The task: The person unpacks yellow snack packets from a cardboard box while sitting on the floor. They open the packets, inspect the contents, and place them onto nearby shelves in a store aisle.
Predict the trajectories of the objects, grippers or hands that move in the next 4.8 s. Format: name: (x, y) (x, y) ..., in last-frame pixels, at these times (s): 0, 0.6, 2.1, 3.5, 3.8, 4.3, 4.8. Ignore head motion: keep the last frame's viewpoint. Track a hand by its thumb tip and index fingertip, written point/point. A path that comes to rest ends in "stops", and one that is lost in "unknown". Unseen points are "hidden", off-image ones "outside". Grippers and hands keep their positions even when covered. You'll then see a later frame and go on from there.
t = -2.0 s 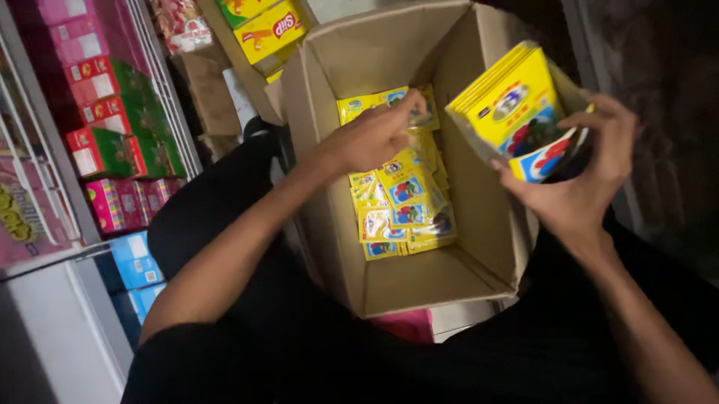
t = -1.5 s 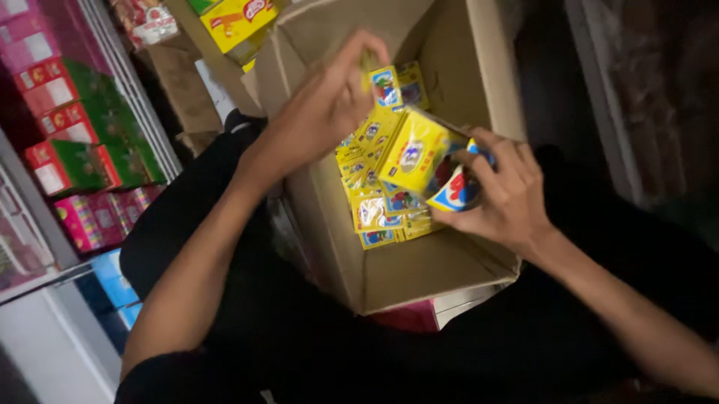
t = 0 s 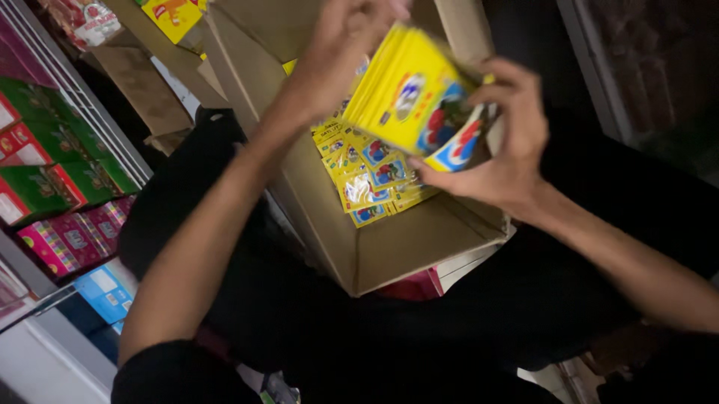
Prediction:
small display box of yellow packets: (427, 103) (516, 71) (485, 101) (491, 118) (471, 111) (475, 112) (463, 108)
yellow snack packet: hidden hidden (371, 78) (457, 80) (445, 90) (452, 96) (453, 100)
left hand: (392, 27)/(391, 5) (378, 176)/(379, 167) (367, 81)/(365, 73) (450, 76)/(426, 72) (462, 99)/outside (459, 128)/(464, 20) (403, 53)/(394, 33)
right hand: (421, 155)/(473, 95) (483, 129)/(583, 73) (474, 148)/(534, 92) (460, 162)/(525, 97) (452, 166)/(504, 97) (451, 168)/(495, 103) (450, 160)/(513, 126)

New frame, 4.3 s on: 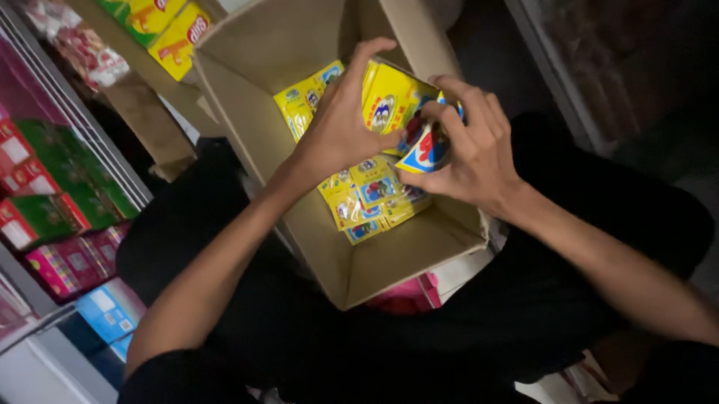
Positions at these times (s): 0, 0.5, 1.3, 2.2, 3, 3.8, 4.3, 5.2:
small display box of yellow packets: (413, 121) (403, 119) (406, 105) (416, 100) (386, 190) (364, 144) (369, 95) (367, 98)
yellow snack packet: (390, 109) (393, 112) (395, 95) (402, 89) hidden hidden hidden hidden
yellow snack packet: hidden hidden hidden (367, 165) (320, 142) (338, 136) (353, 94) (352, 92)
left hand: (402, 137)/(389, 42) (350, 72)/(343, 54) (362, 190)/(367, 170) (360, 150)/(366, 135) (376, 191)/(367, 181) (336, 124)/(327, 88) (342, 171)/(348, 152) (323, 189)/(330, 177)
right hand: (399, 174)/(428, 113) (397, 167)/(449, 132) (393, 148)/(444, 116) (405, 148)/(452, 111) (380, 226)/(401, 167) (360, 193)/(381, 136) (396, 148)/(404, 96) (387, 144)/(400, 82)

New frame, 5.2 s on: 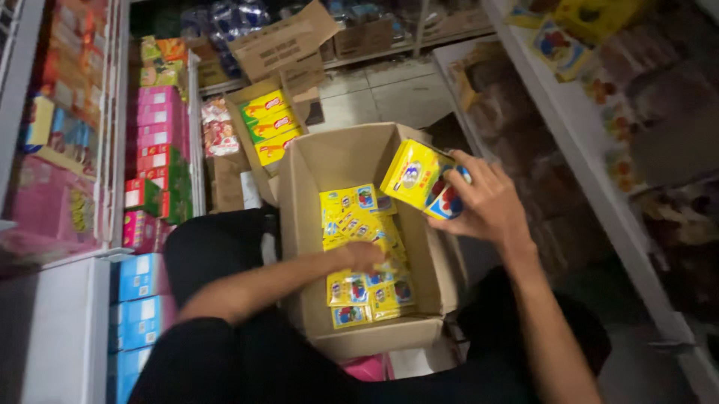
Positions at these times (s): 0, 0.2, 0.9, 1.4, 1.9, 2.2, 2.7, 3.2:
small display box of yellow packets: (427, 182) (396, 177) (346, 152) (343, 173) (342, 166) (356, 180) (378, 190) (371, 186)
yellow snack packet: (418, 176) (388, 172) (339, 146) hidden hidden hidden hidden hidden
yellow snack packet: (382, 267) (375, 242) (307, 137) (325, 153) (329, 149) (341, 169) (363, 179) (359, 178)
left hand: (371, 272)/(379, 265) (366, 232)/(369, 227) (300, 143)/(303, 143) (338, 187)/(341, 178) (324, 156)/(316, 120) (323, 164)/(321, 134) (369, 278)/(369, 264) (354, 284)/(357, 282)
right hand: (434, 217)/(450, 175) (404, 212)/(418, 170) (343, 188)/(366, 151) (339, 206)/(356, 170) (336, 195)/(357, 160) (349, 211)/(369, 179) (384, 220)/(404, 186) (370, 211)/(391, 169)

